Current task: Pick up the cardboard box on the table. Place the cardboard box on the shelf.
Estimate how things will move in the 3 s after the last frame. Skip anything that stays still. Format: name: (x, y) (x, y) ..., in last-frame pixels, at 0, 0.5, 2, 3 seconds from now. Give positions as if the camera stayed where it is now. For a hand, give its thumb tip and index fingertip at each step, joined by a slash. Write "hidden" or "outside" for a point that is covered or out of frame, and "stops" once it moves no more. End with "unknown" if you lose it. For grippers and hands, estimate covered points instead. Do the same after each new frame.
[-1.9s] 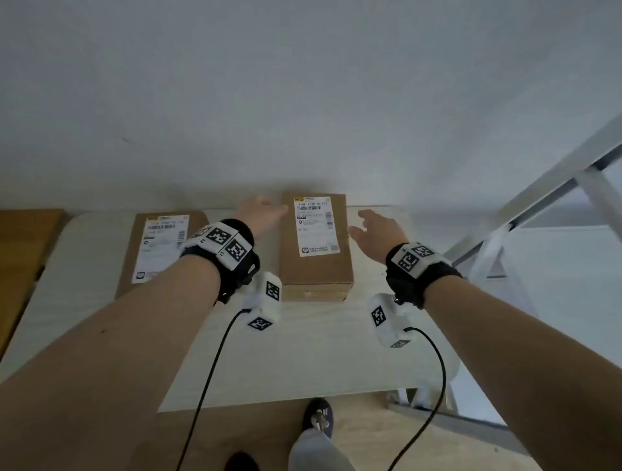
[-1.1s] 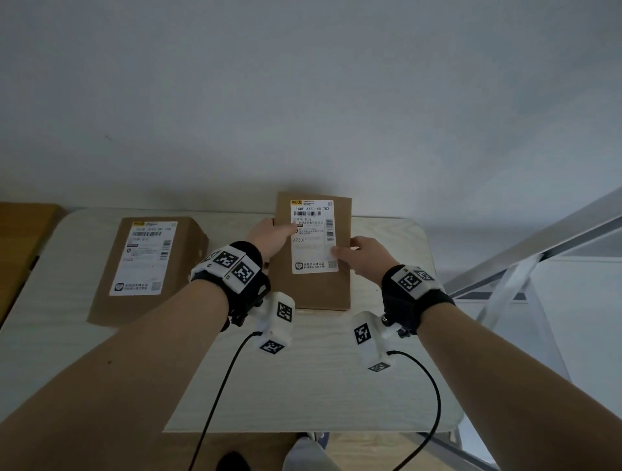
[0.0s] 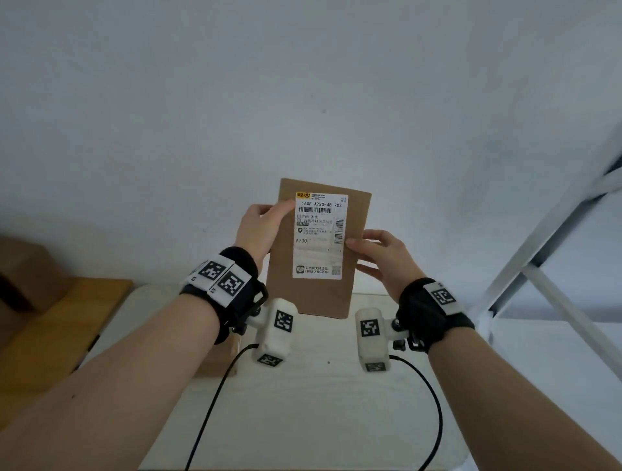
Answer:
cardboard box with white shipping label: (318, 248) (321, 248) (393, 227) outside
left hand: (300, 194)/(282, 208) (292, 194)/(278, 207) (377, 219)/(356, 189) outside
right hand: (346, 241)/(354, 236) (351, 239)/(358, 231) (424, 225)/(422, 211) outside

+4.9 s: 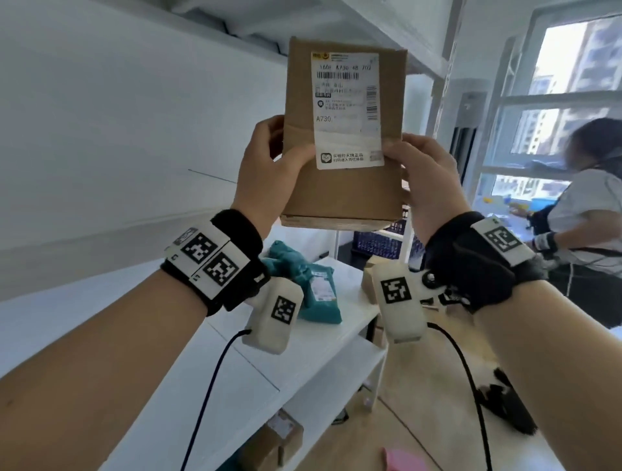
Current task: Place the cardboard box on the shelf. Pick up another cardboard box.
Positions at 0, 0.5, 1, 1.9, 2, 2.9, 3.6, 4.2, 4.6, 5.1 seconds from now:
cardboard box with white shipping label: (345, 133) (416, 125) (371, 128) (346, 156) (344, 157) (345, 159) (345, 159) hidden hidden hidden
left hand: (312, 140)/(299, 115) (388, 125)/(384, 113) (359, 111)/(331, 112) (326, 132)/(324, 141) (327, 132)/(321, 142) (327, 128)/(298, 122) (301, 283)/(252, 265) unknown
right hand: (385, 144)/(387, 137) (425, 127)/(413, 109) (370, 126)/(358, 114) (339, 137)/(332, 144) (337, 137)/(331, 144) (358, 119)/(344, 104) (324, 252)/(294, 250) outside unknown

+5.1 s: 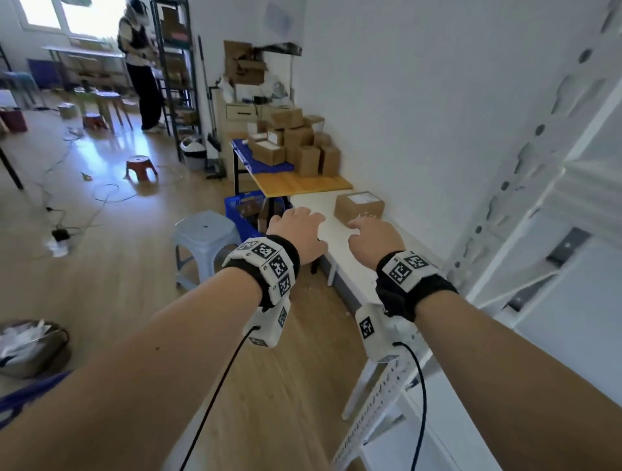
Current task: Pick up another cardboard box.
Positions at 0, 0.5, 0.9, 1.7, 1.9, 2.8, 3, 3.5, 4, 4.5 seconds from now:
cardboard box with white shipping label: (359, 207) (359, 207) (359, 207) (359, 207) (359, 207) (365, 195) (373, 179) (385, 153) stops
left hand: (325, 241)/(322, 215) (302, 192)/(307, 177) (305, 171)/(311, 163) (358, 171)/(360, 169) (359, 180)/(361, 180) (367, 181)/(367, 189) (375, 164)/(377, 172) (385, 135)/(389, 142) (388, 129)/(391, 137) (388, 130)/(390, 137)
right hand: (354, 236)/(348, 221) (329, 189)/(325, 189) (334, 175)/(334, 181) (375, 187)/(378, 191) (375, 198)/(381, 202) (373, 190)/(379, 197) (382, 173)/(392, 180) (398, 145)/(408, 150) (401, 141)/(407, 145) (401, 140)/(406, 144)

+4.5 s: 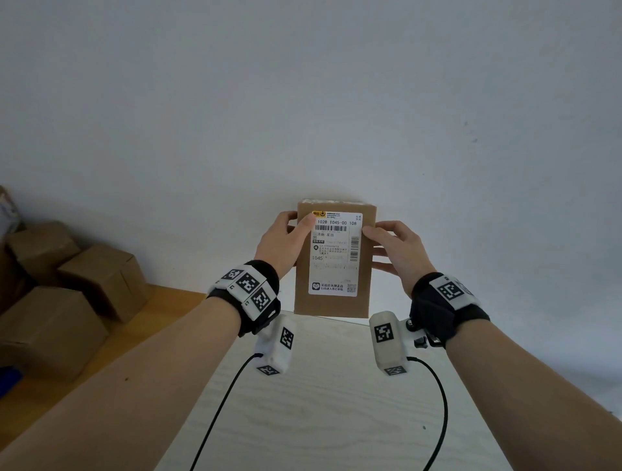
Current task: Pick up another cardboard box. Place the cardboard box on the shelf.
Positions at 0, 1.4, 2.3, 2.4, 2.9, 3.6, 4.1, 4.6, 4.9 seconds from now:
cardboard box with white shipping label: (334, 258) (511, 363) hidden hidden hidden hidden hidden hidden hidden
left hand: (313, 211)/(305, 214) (504, 315)/(460, 272) unknown
right hand: (364, 227)/(368, 228) (577, 376)/(582, 352) unknown

